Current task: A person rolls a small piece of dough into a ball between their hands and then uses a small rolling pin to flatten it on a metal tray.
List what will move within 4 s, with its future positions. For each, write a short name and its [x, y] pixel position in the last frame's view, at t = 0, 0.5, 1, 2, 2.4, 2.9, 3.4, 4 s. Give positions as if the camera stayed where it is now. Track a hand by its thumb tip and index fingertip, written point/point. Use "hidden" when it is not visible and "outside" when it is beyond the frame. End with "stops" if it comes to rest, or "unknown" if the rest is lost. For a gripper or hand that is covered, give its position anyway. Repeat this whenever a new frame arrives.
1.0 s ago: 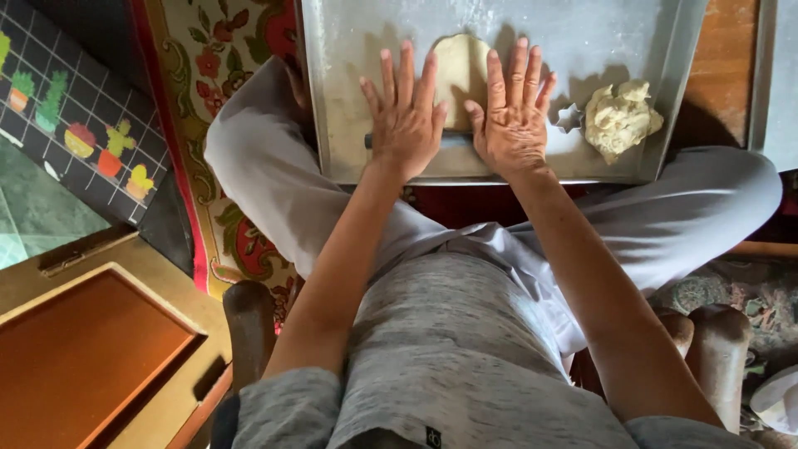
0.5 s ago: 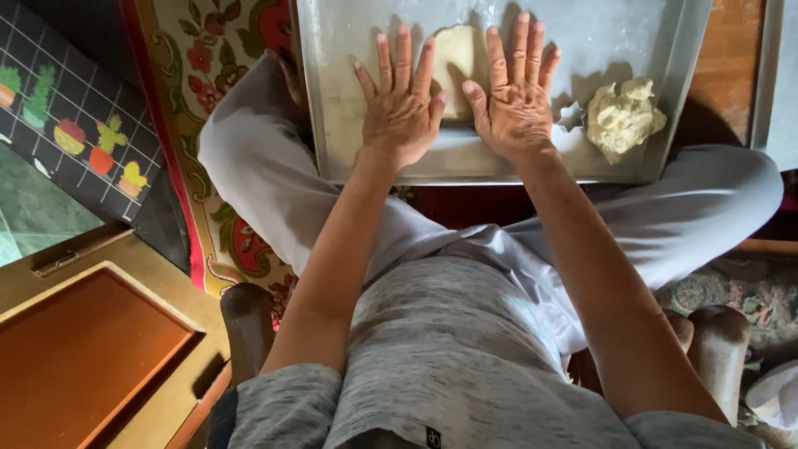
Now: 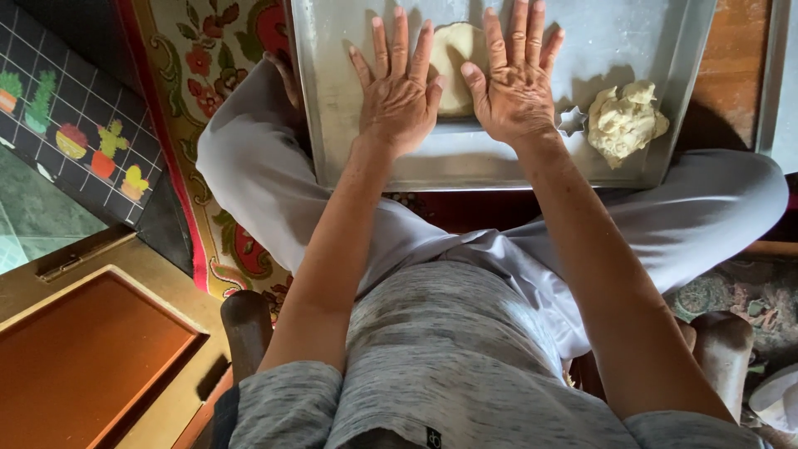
small dark rolling pin: [454, 121] [457, 119] [454, 121] [458, 101] [458, 90] [459, 92] [457, 80] [459, 67]
flattened piece of dough: [456, 72] [458, 78] [460, 72] [461, 65] [460, 63] [463, 62] [461, 59] [459, 56]
left hand: [440, 80]/[427, 23] [444, 76]/[440, 30] [450, 95]/[432, 40] [448, 46]/outside [447, 22]/outside [444, 73]/[430, 19] [437, 48]/outside [438, 19]/outside
right hand: [466, 65]/[491, 9] [469, 49]/outside [480, 78]/[510, 27] [472, 41]/outside [475, 15]/outside [479, 55]/outside [480, 31]/outside outside

